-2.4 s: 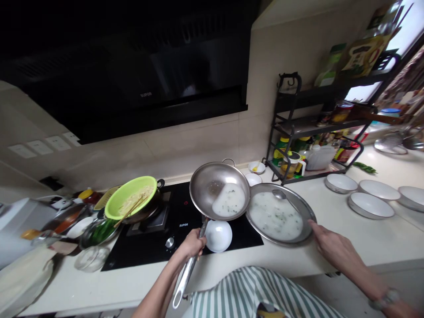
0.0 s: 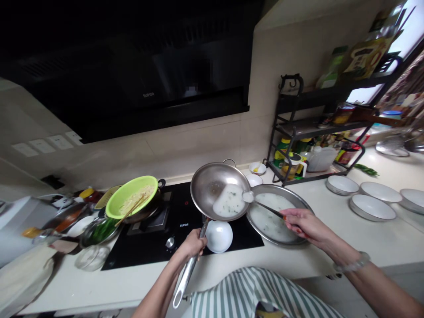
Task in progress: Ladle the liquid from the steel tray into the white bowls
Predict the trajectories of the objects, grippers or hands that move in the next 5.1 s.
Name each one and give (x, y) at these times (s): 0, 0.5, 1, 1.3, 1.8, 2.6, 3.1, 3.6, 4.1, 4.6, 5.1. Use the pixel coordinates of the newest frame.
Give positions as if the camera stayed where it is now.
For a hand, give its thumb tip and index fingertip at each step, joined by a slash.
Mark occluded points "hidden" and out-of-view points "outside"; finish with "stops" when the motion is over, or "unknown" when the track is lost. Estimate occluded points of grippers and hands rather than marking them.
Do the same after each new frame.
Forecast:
steel ladle with dark handle: (265, 207) (296, 209) (272, 202) (250, 196) (246, 199) (253, 206) (262, 209) (287, 214) (289, 212) (253, 202) (250, 206)
right hand: (284, 218)/(278, 213) (313, 233)/(305, 223) (287, 217)/(280, 211) (262, 208)/(256, 204) (258, 208)/(252, 204) (268, 215)/(263, 210) (280, 220)/(274, 214) (306, 234)/(297, 227) (307, 232)/(298, 225) (269, 217)/(260, 208) (265, 214)/(258, 208)

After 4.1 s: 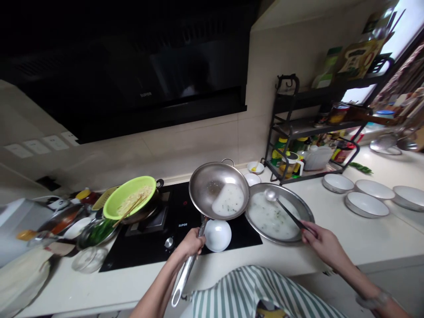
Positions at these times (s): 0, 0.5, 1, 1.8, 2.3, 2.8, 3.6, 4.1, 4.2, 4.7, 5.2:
steel ladle with dark handle: (286, 209) (250, 200) (248, 204) (267, 205) (291, 207) (283, 205) (246, 201) (250, 204) (251, 204) (274, 205) (263, 202)
right hand: (303, 229)/(294, 222) (267, 215)/(258, 206) (262, 212)/(256, 206) (286, 216)/(278, 209) (314, 236)/(299, 220) (296, 221)/(289, 212) (259, 210)/(252, 204) (265, 214)/(258, 208) (266, 215)/(260, 208) (293, 218)/(285, 211) unknown

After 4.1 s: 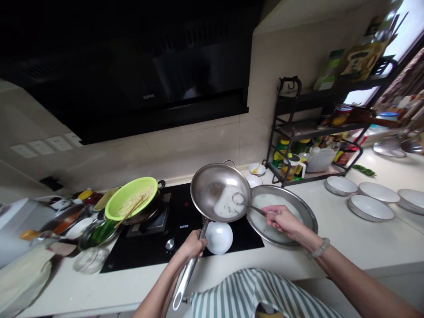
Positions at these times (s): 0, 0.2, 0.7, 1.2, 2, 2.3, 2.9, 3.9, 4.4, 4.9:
steel ladle with dark handle: (252, 207) (253, 207) (276, 208) (265, 205) (251, 201) (246, 204) (251, 208) (290, 216) (296, 212) (252, 202)
right hand: (267, 216)/(261, 210) (269, 217)/(263, 211) (296, 221)/(288, 214) unknown

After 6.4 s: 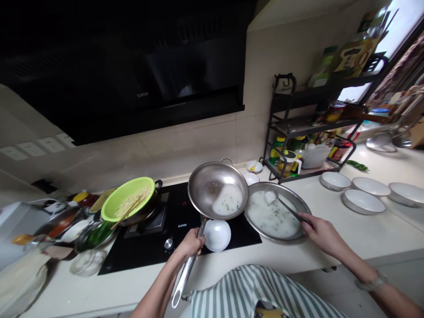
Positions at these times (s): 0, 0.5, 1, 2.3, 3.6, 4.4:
steel ladle with dark handle: (286, 207) (272, 199) (243, 204) (251, 205) (277, 202) (251, 198)
right hand: (303, 221)/(294, 214) (289, 222)/(280, 210) (256, 213)/(249, 210) (266, 214)/(260, 208) (293, 220)/(286, 211) (257, 196)/(256, 194)

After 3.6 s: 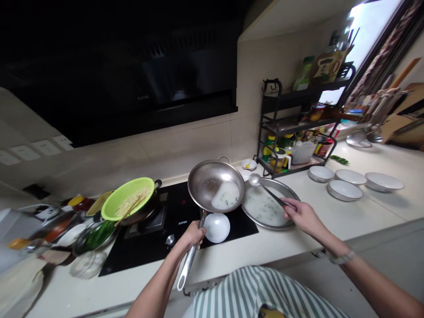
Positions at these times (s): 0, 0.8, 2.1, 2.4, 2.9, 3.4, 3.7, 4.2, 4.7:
steel ladle with dark handle: (270, 193) (247, 191) (251, 193) (252, 193) (257, 193) (284, 197) (290, 201) (284, 194) (245, 194)
right hand: (285, 207)/(278, 200) (252, 188)/(251, 187) (260, 187)/(257, 190) (262, 188)/(260, 190) (266, 189)/(269, 190) (294, 196)/(292, 197) (299, 214)/(293, 210) (298, 197)/(297, 197) (251, 197)/(247, 196)

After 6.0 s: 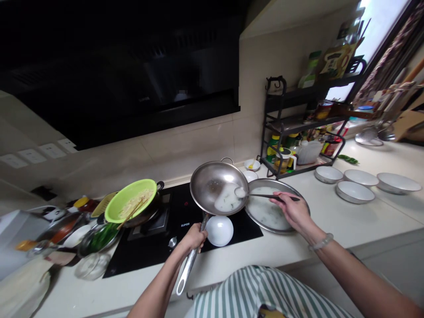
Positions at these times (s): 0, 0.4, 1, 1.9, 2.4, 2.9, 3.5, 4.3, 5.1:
steel ladle with dark handle: (262, 196) (291, 198) (300, 200) (251, 199) (255, 196) (275, 195) (298, 203) (252, 198) (256, 197)
right hand: (278, 192)/(278, 195) (306, 199)/(302, 199) (318, 207)/(315, 205) (264, 194)/(260, 195) (269, 192)/(267, 193) (291, 192)/(291, 196) (311, 215)/(304, 210) (259, 202)/(254, 202) (267, 195)/(263, 195)

